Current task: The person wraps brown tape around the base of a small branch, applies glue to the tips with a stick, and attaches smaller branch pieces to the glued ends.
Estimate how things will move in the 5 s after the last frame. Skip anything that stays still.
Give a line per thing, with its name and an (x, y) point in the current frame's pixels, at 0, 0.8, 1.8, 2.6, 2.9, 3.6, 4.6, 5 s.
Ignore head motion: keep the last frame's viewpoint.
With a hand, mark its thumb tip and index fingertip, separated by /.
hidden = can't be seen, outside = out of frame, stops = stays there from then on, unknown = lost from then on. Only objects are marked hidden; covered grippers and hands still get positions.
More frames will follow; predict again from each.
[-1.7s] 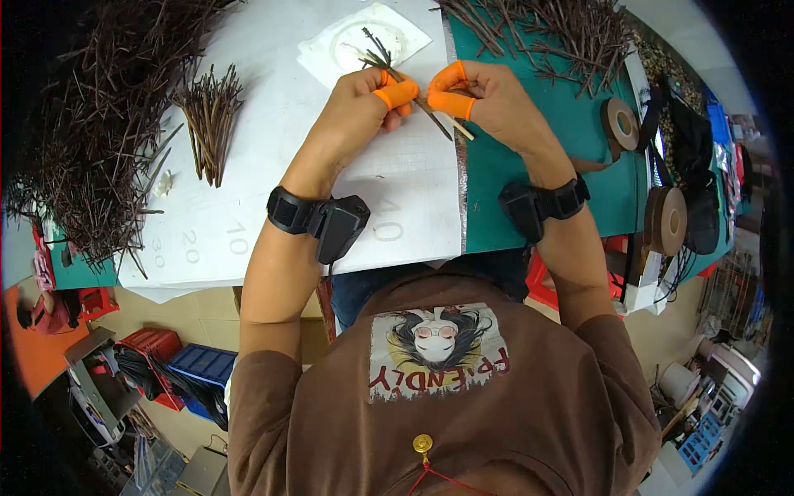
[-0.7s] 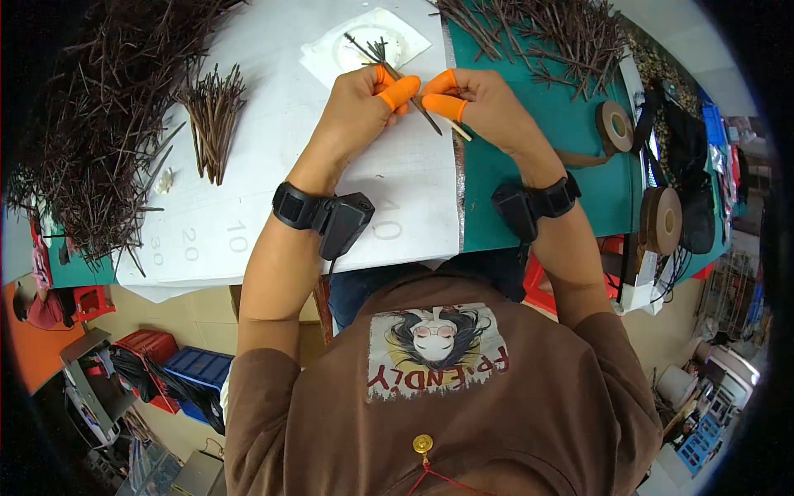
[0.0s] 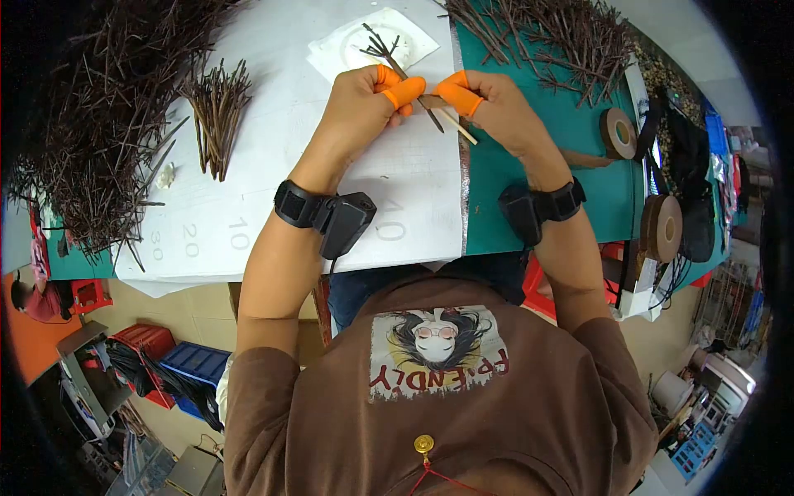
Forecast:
small forked brown branch: (401, 73) (404, 65) (409, 77) (367, 52) (355, 43) (388, 58) (392, 67) (388, 72)
brown tape strip trailing from its roll: (581, 159) (573, 160) (575, 155) (439, 78) (467, 83) (517, 124) (567, 135) (565, 136)
left hand: (418, 84)/(410, 94) (420, 73)/(417, 87) (417, 76)/(424, 88) (389, 61)/(383, 77) (363, 46)/(369, 65) (408, 77)/(404, 86) (411, 80)/(405, 93) (403, 82)/(415, 91)
right hand: (445, 100)/(438, 97) (433, 102)/(435, 103) (440, 107)/(433, 104) (481, 90)/(471, 76) (539, 113)/(538, 100) (603, 108)/(595, 75) (430, 105)/(427, 100) (428, 109)/(423, 108)

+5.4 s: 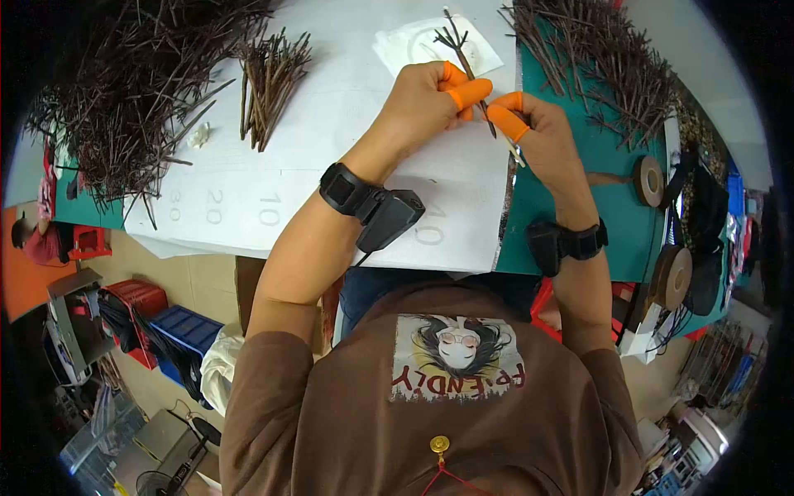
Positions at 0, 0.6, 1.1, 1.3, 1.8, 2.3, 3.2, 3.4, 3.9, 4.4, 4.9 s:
small forked brown branch: (470, 74) (467, 81) (468, 75) (465, 78) (459, 79) (464, 77) (467, 73) (464, 71) (466, 70) (468, 61) (487, 65)
brown tape strip trailing from its roll: (603, 179) (622, 184) (608, 178) (617, 180) (621, 182) (619, 181) (620, 168) (621, 169) (613, 165) (614, 163) (624, 172)
left hand: (484, 87)/(472, 98) (477, 94)/(478, 106) (491, 95)/(474, 103) (488, 95)/(471, 104) (479, 90)/(485, 104) (486, 94)/(471, 106) (486, 98)/(474, 107) (485, 98)/(473, 108) (482, 97)/(485, 108) (481, 96)/(476, 98) (491, 106)/(478, 101)

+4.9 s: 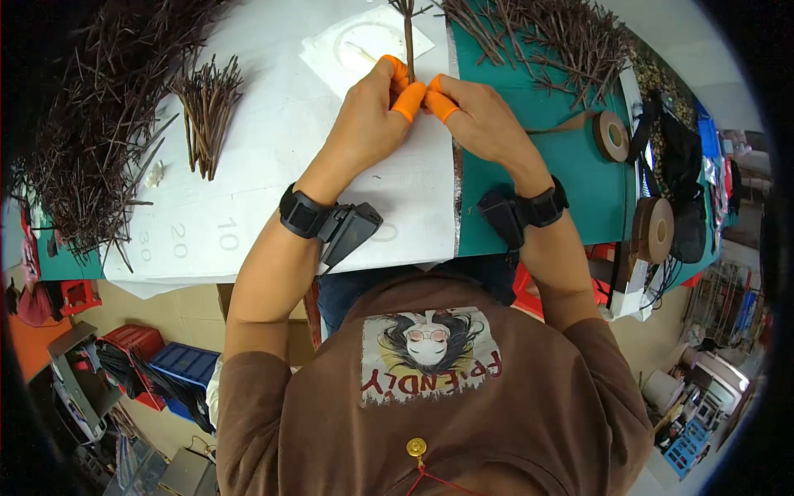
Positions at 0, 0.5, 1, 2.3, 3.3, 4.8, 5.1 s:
small forked brown branch: (409, 50) (373, 31) (335, 25) (338, 53) (283, 43) (293, 42) (317, 54)
brown tape strip trailing from its roll: (561, 126) (560, 134) (455, 165) stops
thin pale wooden glue stick: (362, 51) (362, 51) (362, 51) (362, 51) (428, 48) (433, 49) (435, 63)
left hand: (420, 89)/(407, 88) (410, 62)/(409, 63) (369, 43)/(380, 47) (383, 56)/(394, 61) (318, 36)/(331, 30) (321, 35)/(339, 34) (347, 45)/(369, 42)
right hand: (441, 100)/(437, 101) (462, 77)/(448, 63) (459, 68)/(456, 65) (410, 76)/(413, 62) (459, 65)/(456, 50) (460, 64)/(458, 49) (441, 69)/(440, 56)

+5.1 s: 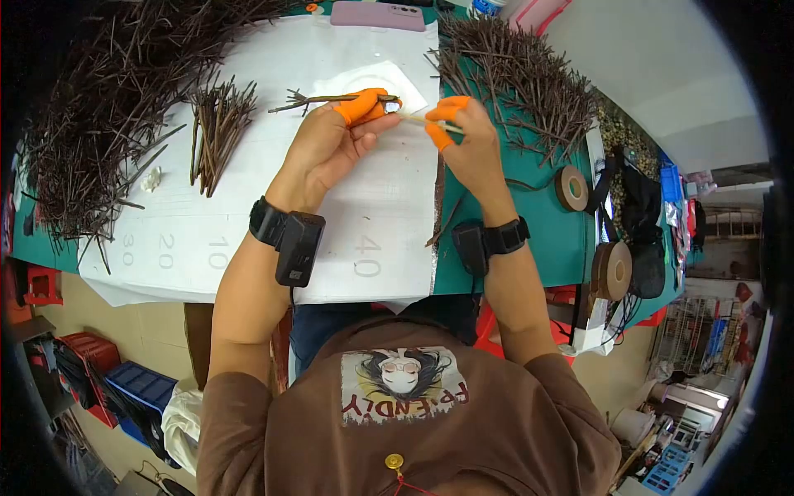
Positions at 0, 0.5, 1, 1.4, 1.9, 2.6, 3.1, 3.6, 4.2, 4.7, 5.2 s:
small forked brown branch: (335, 98) (272, 73) (255, 78) (312, 86) (363, 166) (351, 113) (356, 119) (368, 118) (380, 119) (384, 127) (373, 123)
thin pale wooden glue stick: (429, 122) (396, 136) (451, 113) (412, 124) (434, 122) (456, 138) stops
left hand: (362, 95)/(379, 96) (286, 60)/(306, 47) (270, 59)/(290, 43) (360, 79)/(367, 61) (407, 119)/(425, 108) (379, 108)/(394, 108) (389, 119)/(402, 118) (405, 124)/(412, 119) (411, 130)/(415, 125) (419, 142)/(424, 131) (406, 127)/(409, 125)
right hand: (434, 127)/(435, 116) (424, 141)/(424, 128) (450, 117)/(457, 104) (435, 139)/(439, 123) (441, 131)/(447, 126) (425, 131)/(434, 112) (426, 132)/(431, 122) (429, 125)/(437, 116) (439, 125)/(428, 120) (439, 127)/(426, 120) (432, 127)/(439, 106)

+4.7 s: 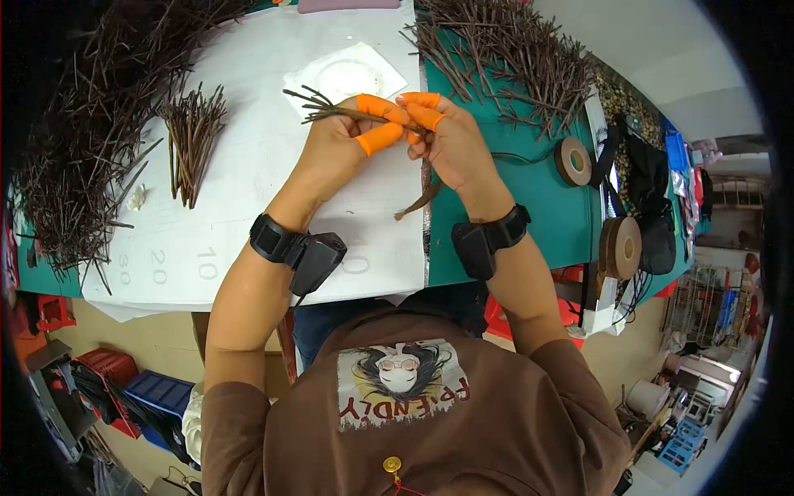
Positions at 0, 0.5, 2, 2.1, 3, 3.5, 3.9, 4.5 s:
small forked brown branch: (356, 114) (343, 112) (352, 95) (348, 97) (366, 143) (381, 145) (370, 136) (327, 88)
left hand: (394, 127)/(399, 114) (380, 111)/(385, 109) (376, 112)/(384, 98) (376, 110)/(387, 93) (400, 137)/(421, 119) (387, 147)/(415, 116) (385, 127)/(404, 97) (336, 77)/(370, 70)
right hand: (418, 107)/(404, 101) (409, 109)/(414, 85) (411, 103)/(406, 84) (412, 103)/(407, 82) (466, 94)/(447, 57) (442, 116)/(437, 67) (470, 118)/(457, 66) (455, 99)/(469, 53)

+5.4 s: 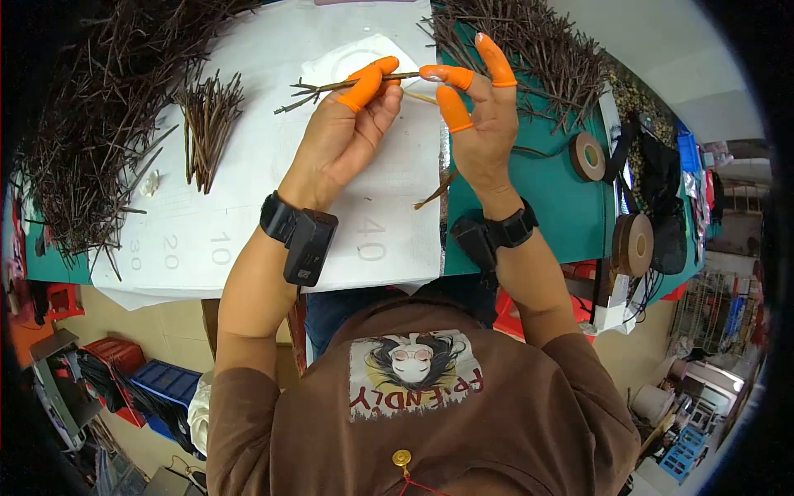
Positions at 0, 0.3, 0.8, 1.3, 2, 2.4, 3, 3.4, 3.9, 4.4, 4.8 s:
left hand: (368, 72)/(391, 67) (365, 71)/(389, 65) (371, 73)/(392, 67) (364, 70)/(388, 68) (365, 72)/(390, 71) (365, 73)/(389, 72) (368, 74)/(388, 71) (362, 73)/(382, 70) (369, 69)/(383, 67) (342, 65)/(367, 74) (346, 67)/(368, 74)
right hand: (443, 93)/(476, 48) (447, 88)/(485, 43) (451, 92)/(459, 66) (444, 93)/(470, 51) (458, 89)/(448, 65) (449, 90)/(459, 79) (444, 92)/(460, 53) (427, 99)/(453, 45) (430, 106)/(455, 49) (444, 105)/(463, 48) (433, 108)/(457, 47)

